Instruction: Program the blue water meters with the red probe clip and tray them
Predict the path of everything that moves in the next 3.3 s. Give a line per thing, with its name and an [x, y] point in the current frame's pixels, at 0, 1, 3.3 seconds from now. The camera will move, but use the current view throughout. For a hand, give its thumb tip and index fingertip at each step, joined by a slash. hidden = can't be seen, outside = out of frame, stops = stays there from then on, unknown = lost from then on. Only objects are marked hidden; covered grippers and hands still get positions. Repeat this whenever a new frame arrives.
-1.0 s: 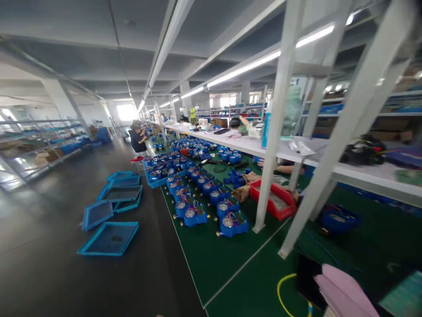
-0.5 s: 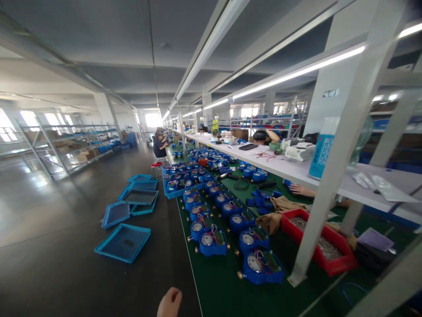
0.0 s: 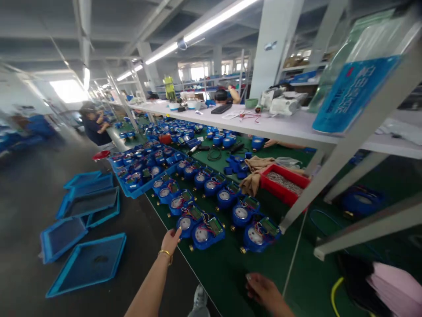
blue water meter: [207, 232] hidden outside
blue water meter: [189, 222] hidden [320, 250]

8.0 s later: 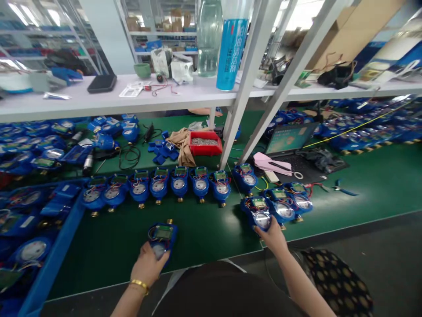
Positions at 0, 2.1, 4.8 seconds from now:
blue water meter: [160, 241] hidden [242, 225]
blue water meter: hidden outside [210, 229]
left hand: [162, 258]/[159, 248] outside [43, 264]/[47, 263]
right hand: [258, 223]/[268, 215] [111, 257]/[122, 242] [213, 225]/[214, 227]

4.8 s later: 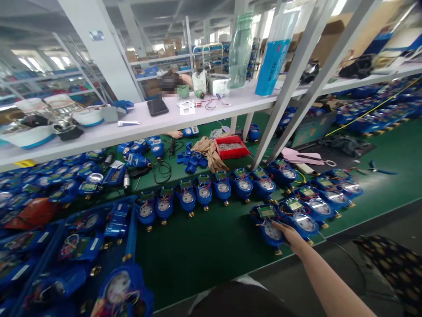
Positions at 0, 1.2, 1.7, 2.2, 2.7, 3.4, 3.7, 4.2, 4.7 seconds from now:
blue water meter: [269, 225] [272, 219] [272, 220] [271, 215] stops
blue water meter: [123, 291] [223, 231] [223, 231] [248, 232] [246, 226] stops
blue water meter: [187, 195] [187, 195] [187, 195] [187, 195] [187, 195] [187, 197] [190, 199] [208, 228] [227, 251]
blue water meter: [165, 202] [165, 202] [165, 202] [165, 202] [165, 202] [163, 200] [166, 206] [176, 243] [184, 251]
left hand: [135, 274]/[134, 273] [210, 245]/[207, 246] [229, 238]/[228, 238] [251, 241]/[249, 241] [187, 220]/[180, 215] [167, 205]/[161, 202] [171, 212]/[163, 210] [184, 254]/[172, 252] [195, 263]/[182, 260]
right hand: [272, 219]/[271, 222] [228, 244]/[231, 224] [279, 237]/[271, 221] [277, 232]/[270, 217] [266, 226]/[268, 208] [176, 190]/[176, 184] [178, 197]/[177, 191] [194, 223]/[190, 212] [211, 243]/[207, 230]

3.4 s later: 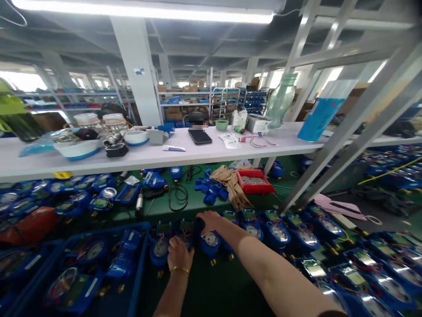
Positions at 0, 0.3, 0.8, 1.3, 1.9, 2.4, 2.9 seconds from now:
blue water meter: [209, 236] [212, 239] [239, 290] outside outside outside outside
blue water meter: [183, 236] [185, 245] [196, 306] outside [219, 280] [222, 268] [219, 257]
left hand: [187, 244]/[179, 239] [192, 256]/[182, 250] outside outside [233, 296]/[219, 286] [213, 286]/[198, 273] [167, 252]/[155, 246]
right hand: [199, 225]/[198, 216] [201, 235]/[198, 226] [224, 280]/[216, 261] outside/[243, 295] outside/[248, 303] [225, 285]/[233, 251] [223, 269]/[224, 250]

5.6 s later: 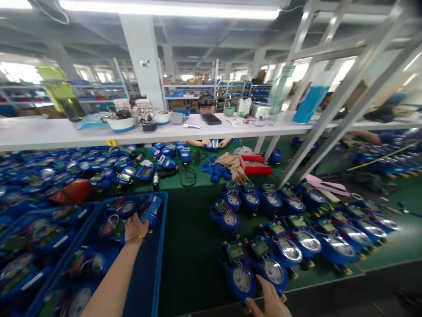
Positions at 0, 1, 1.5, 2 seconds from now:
left hand: [146, 218]/[140, 215] [151, 209]/[153, 210] unknown

